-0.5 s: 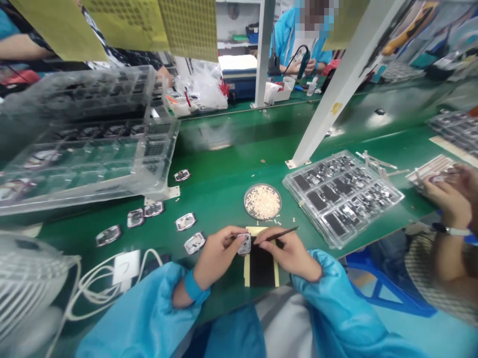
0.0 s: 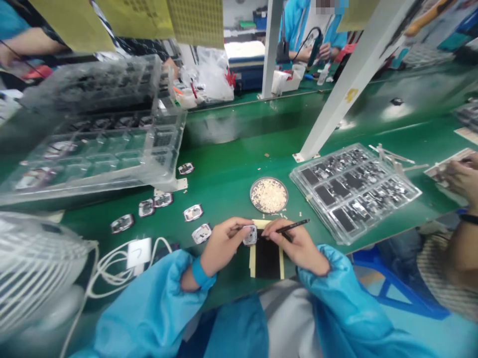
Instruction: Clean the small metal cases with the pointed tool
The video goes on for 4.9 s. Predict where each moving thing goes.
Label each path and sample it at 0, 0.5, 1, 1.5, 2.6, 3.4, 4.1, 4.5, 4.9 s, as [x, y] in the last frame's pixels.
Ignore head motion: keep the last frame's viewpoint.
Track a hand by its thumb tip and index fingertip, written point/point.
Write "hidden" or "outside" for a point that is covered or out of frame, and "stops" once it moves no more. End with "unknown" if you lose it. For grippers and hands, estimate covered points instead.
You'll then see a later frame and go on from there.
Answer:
black pointed tool: [286, 229] [287, 235] [290, 237] [285, 230] [291, 236] [284, 233] [291, 230] [305, 220] [332, 166]
small purple-edged metal case: [249, 235] [248, 239] [250, 237] [249, 233] [252, 235] [248, 231] [248, 230] [242, 226] [246, 229]
left hand: [251, 229]/[253, 225] [253, 228]/[254, 226] [252, 227]/[253, 225] [252, 226]/[252, 223] [250, 226]/[250, 223] [248, 225]/[249, 220] [248, 223]/[250, 219] [251, 226]/[246, 214] [252, 227]/[248, 220]
right hand: [272, 235]/[267, 236] [270, 240]/[267, 237] [272, 240]/[268, 241] [269, 235]/[265, 235] [271, 238]/[266, 237] [268, 238]/[264, 234] [273, 234]/[268, 234] [297, 225]/[288, 243] [326, 175]/[324, 170]

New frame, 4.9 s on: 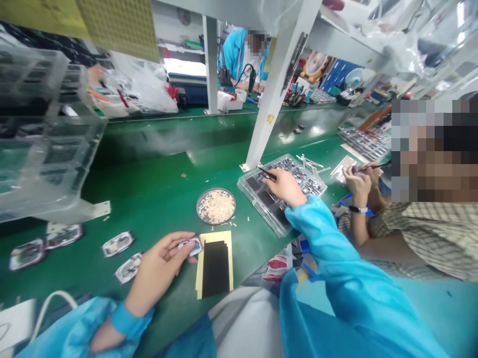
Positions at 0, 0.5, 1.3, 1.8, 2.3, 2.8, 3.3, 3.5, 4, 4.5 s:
black pointed tool: [268, 173] [266, 169] [223, 240] [224, 237] [227, 234] [220, 240] [221, 241] [220, 242] [221, 242] [223, 248]
small purple-edged metal case: [190, 247] [188, 252] [192, 253] [198, 251] [196, 252] [199, 252] [199, 255] [198, 256] [200, 256] [196, 254]
left hand: [196, 243]/[194, 236] [195, 243]/[196, 239] [198, 253]/[204, 237] [202, 259]/[204, 237] [203, 256]/[205, 236] [204, 254]/[208, 239] [205, 255]/[207, 245] [204, 256]/[206, 246] [208, 256]/[207, 248] [198, 256]/[208, 245]
right hand: [265, 181]/[264, 178] [263, 180]/[264, 176] [206, 254]/[212, 260] [208, 249]/[215, 256] [206, 251]/[217, 245] [206, 252]/[209, 243] [207, 252]/[209, 245] [206, 254]/[206, 247] [207, 255]/[213, 254] [210, 253]/[209, 250]

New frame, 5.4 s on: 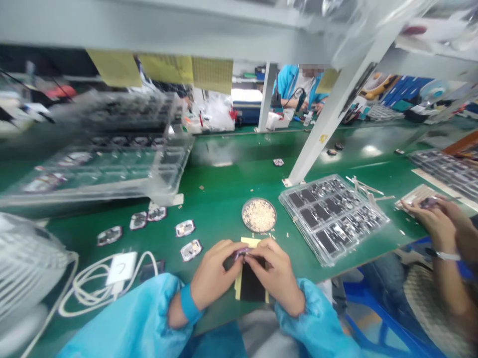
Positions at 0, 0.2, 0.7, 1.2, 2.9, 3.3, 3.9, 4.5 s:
black pointed tool: [258, 260] [258, 261] [257, 258] [266, 216] [296, 234] [273, 234] [268, 237] [267, 246]
small purple-edged metal case: [241, 254] [241, 255] [239, 253] [237, 251] [222, 175] stops
small purple-edged metal case: [278, 162] [278, 162] [278, 162] [278, 162] [266, 187] [242, 250] stops
left hand: [240, 258]/[250, 250] [239, 259]/[250, 251] [242, 258]/[248, 249] [240, 250]/[238, 240] [275, 194]/[268, 183] [248, 241]/[247, 239] [239, 247]/[244, 240] [238, 247]/[244, 240]
right hand: [251, 260]/[247, 257] [251, 259]/[246, 259] [249, 261]/[247, 258] [267, 221]/[265, 219] [289, 234]/[285, 239] [260, 239]/[260, 237] [258, 239]/[257, 239] [252, 249]/[250, 246]

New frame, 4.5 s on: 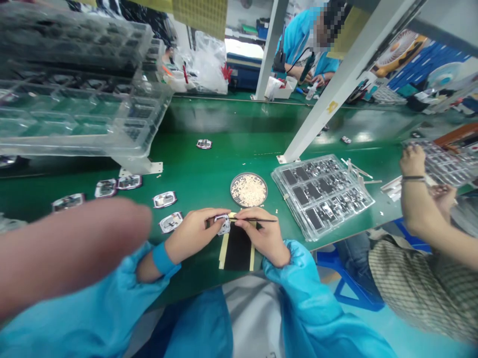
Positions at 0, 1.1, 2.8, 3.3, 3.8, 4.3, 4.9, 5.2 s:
black pointed tool: [254, 220] [254, 221] hidden [273, 221] [249, 214] [247, 212] [251, 213] [245, 214]
left hand: [223, 219]/[230, 213] [222, 222]/[232, 212] [234, 220]/[230, 216] [227, 216]/[231, 208] [230, 229]/[230, 204] stops
right hand: [238, 222]/[236, 219] [239, 225]/[238, 222] [329, 212]/[332, 205] [259, 224]/[260, 222] [237, 218]/[241, 229] [237, 214]/[240, 227] [234, 218]/[241, 215] [232, 221]/[237, 211]

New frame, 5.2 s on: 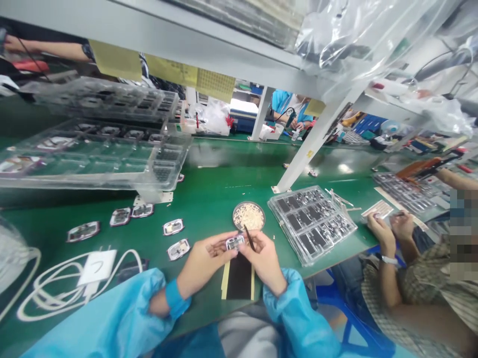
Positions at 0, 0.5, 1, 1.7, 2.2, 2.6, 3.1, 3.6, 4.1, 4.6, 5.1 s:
black pointed tool: [249, 239] [245, 238] [248, 236] [254, 253] [262, 242] [248, 248] [243, 247] [277, 237] [287, 233] [284, 237] [269, 238]
small purple-edged metal case: [235, 243] [234, 227] [242, 231] [251, 249] [253, 238] [249, 235] [238, 240] [238, 233] [213, 186] [213, 191] [213, 191]
small purple-edged metal case: [178, 250] [178, 250] [178, 250] [178, 250] [178, 250] [178, 250] [178, 250] [178, 250] [178, 250] [181, 253] [239, 248]
left hand: [237, 251]/[237, 234] [234, 246]/[234, 234] [233, 242]/[232, 237] [232, 257]/[232, 252] [231, 251]/[233, 248] [228, 250]/[230, 245] [226, 249]/[229, 246] [225, 237]/[229, 231] [214, 188]/[206, 189] [190, 254]/[186, 246] [246, 246]/[243, 241]
right hand: [238, 246]/[242, 237] [233, 242]/[236, 237] [237, 240]/[238, 238] [234, 253]/[242, 255] [249, 240]/[245, 239] [241, 248]/[237, 245] [241, 246]/[239, 246] [270, 231]/[267, 240] [282, 232]/[273, 245] [267, 241]/[266, 241] [258, 241]/[259, 240]

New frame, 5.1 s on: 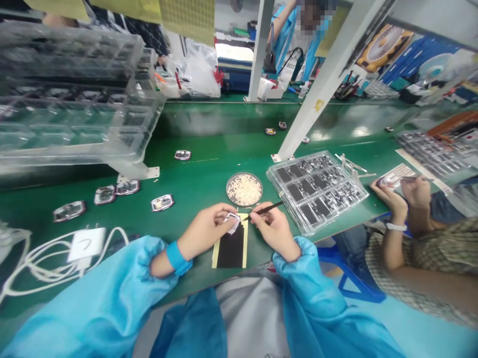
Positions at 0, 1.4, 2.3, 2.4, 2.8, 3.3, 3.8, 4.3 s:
black pointed tool: [264, 210] [268, 215] [265, 229] [264, 229] [266, 225] [263, 218] [262, 217] [263, 222]
left hand: [238, 219]/[236, 214] [236, 220]/[236, 214] [237, 219]/[237, 213] [237, 219]/[237, 213] [237, 220]/[237, 213] [235, 220]/[236, 212] [232, 218]/[233, 209] [230, 212]/[230, 205]
right hand: [252, 214]/[253, 212] [254, 219]/[256, 216] [247, 227]/[245, 223] [247, 228]/[244, 223] [246, 227]/[247, 222] [243, 219]/[245, 215] [245, 218]/[249, 217] [245, 226]/[248, 224]

